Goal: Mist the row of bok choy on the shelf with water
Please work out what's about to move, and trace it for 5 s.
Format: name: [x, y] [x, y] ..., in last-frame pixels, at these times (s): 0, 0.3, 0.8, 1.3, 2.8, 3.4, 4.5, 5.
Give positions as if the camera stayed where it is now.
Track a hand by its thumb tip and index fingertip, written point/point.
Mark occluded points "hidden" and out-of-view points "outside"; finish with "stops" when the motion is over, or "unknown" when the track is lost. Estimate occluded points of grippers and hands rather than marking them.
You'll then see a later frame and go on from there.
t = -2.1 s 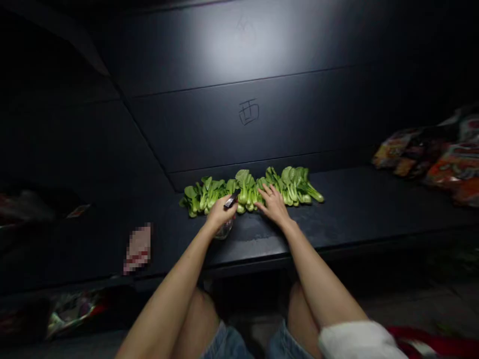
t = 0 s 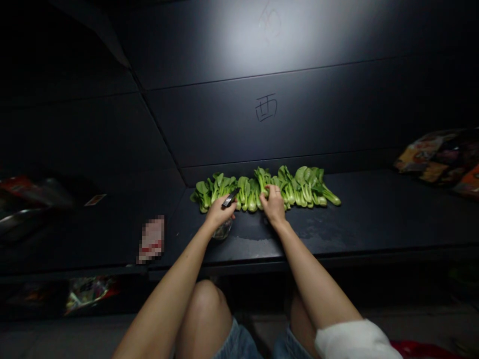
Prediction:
bok choy head: [252, 196] [252, 196] [254, 194] [257, 188] [258, 189] [257, 189] [251, 190] [251, 190]
right hand: [264, 193]/[263, 186] [271, 194]/[270, 186] [250, 212]/[248, 198] [256, 191]/[257, 187] [254, 197]/[257, 195] [253, 196]/[259, 189] [260, 194]/[257, 192] [260, 194]/[258, 193]

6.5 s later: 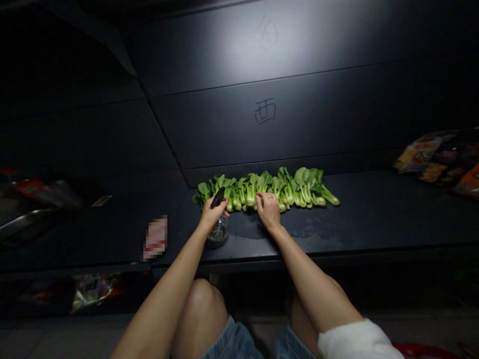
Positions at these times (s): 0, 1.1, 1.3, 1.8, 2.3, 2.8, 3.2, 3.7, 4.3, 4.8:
clear spray bottle with black nozzle: [218, 221] [206, 226] [205, 227] [198, 225] [194, 226] [192, 225] [192, 225] [196, 224] [205, 224] [215, 222]
left hand: [230, 202]/[228, 199] [216, 206]/[216, 204] [214, 207]/[214, 205] [206, 205]/[205, 203] [201, 206]/[201, 204] [196, 205]/[196, 203] [195, 204]/[195, 203] [201, 205]/[202, 203] [215, 204]/[214, 203] [227, 203]/[226, 203]
right hand: [257, 196]/[256, 195] [251, 198]/[250, 196] [250, 198]/[248, 196] [248, 198]/[247, 195] [248, 198]/[247, 195] [248, 198]/[247, 195] [248, 199]/[247, 195] [249, 198]/[248, 195] [255, 198]/[254, 193] [262, 197]/[260, 192]

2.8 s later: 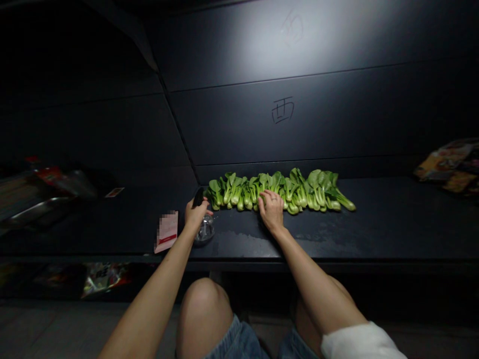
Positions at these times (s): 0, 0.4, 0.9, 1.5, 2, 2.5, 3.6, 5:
clear spray bottle with black nozzle: [203, 221] [203, 221] [207, 221] [217, 221] [227, 220] [236, 218] [250, 216] [271, 214]
left hand: [208, 202]/[208, 199] [207, 201]/[206, 200] [213, 202]/[213, 200] [228, 202]/[226, 200] [240, 201]/[238, 201] [246, 203]/[247, 200] [263, 201]/[262, 198] [283, 198]/[283, 195]
right hand: [260, 198]/[259, 195] [260, 198]/[259, 195] [261, 198]/[260, 195] [268, 198]/[266, 193] [275, 197]/[273, 192] [280, 197]/[278, 192] [295, 196]/[291, 192] [314, 197]/[312, 193]

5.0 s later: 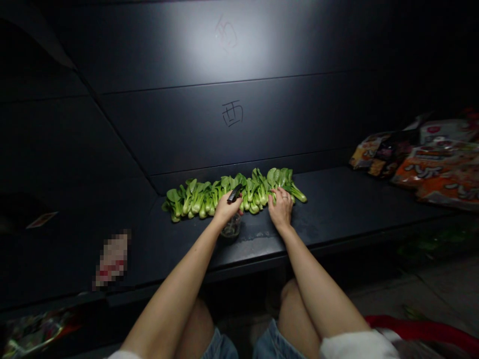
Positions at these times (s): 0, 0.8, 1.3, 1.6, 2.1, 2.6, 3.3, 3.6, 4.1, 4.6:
clear spray bottle with black nozzle: [232, 217] [235, 219] [234, 218] [227, 218] [220, 222] [216, 224] [207, 227] [204, 228] [199, 228] [192, 228]
left hand: [242, 200]/[242, 197] [247, 203]/[246, 200] [246, 199]/[246, 196] [239, 201]/[239, 197] [235, 206]/[233, 203] [229, 204]/[228, 201] [218, 205]/[216, 201] [215, 205]/[214, 202] [209, 207]/[208, 203] [201, 205]/[199, 202]
right hand: [271, 195]/[270, 191] [276, 194]/[280, 185] [273, 194]/[279, 185] [270, 194]/[276, 185] [263, 196]/[268, 185] [254, 197]/[258, 187] [248, 199]/[252, 188] [245, 200]/[248, 189] [241, 199]/[244, 189] unknown

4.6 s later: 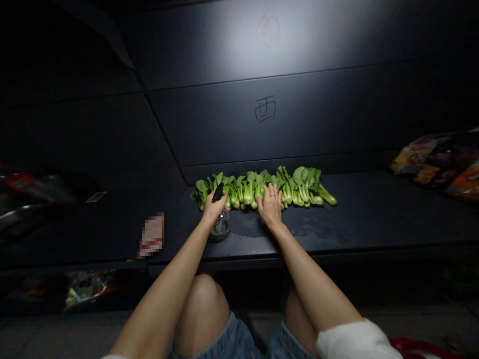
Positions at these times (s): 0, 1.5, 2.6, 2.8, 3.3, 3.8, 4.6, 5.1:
clear spray bottle with black nozzle: [219, 217] [207, 221] [198, 220] [197, 220] [195, 222] [197, 224] [206, 223] [215, 221]
left hand: [228, 197]/[226, 193] [217, 199]/[215, 197] [201, 199]/[200, 196] [200, 200]/[200, 198] [197, 199]/[197, 201] [202, 199]/[201, 201] [217, 201]/[214, 199] [230, 202]/[227, 199]

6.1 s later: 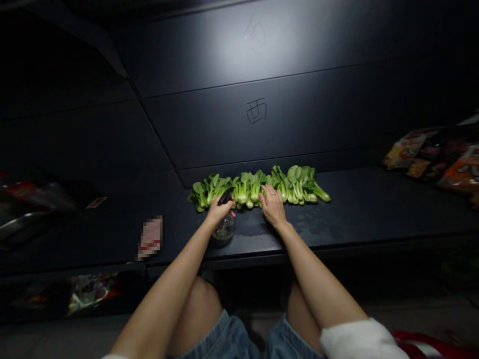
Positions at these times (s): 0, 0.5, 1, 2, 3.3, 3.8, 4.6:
clear spray bottle with black nozzle: [224, 220] [229, 218] [237, 216] [246, 214] [263, 210] stops
left hand: [236, 203]/[235, 200] [241, 202]/[240, 199] [250, 204]/[249, 199] [259, 199]/[259, 196] [275, 194]/[274, 192] stops
right hand: [260, 194]/[260, 187] [266, 192]/[267, 185] [274, 192]/[276, 186] [283, 190]/[284, 183] [294, 191]/[297, 183] [294, 191]/[297, 184] [300, 191]/[304, 183]

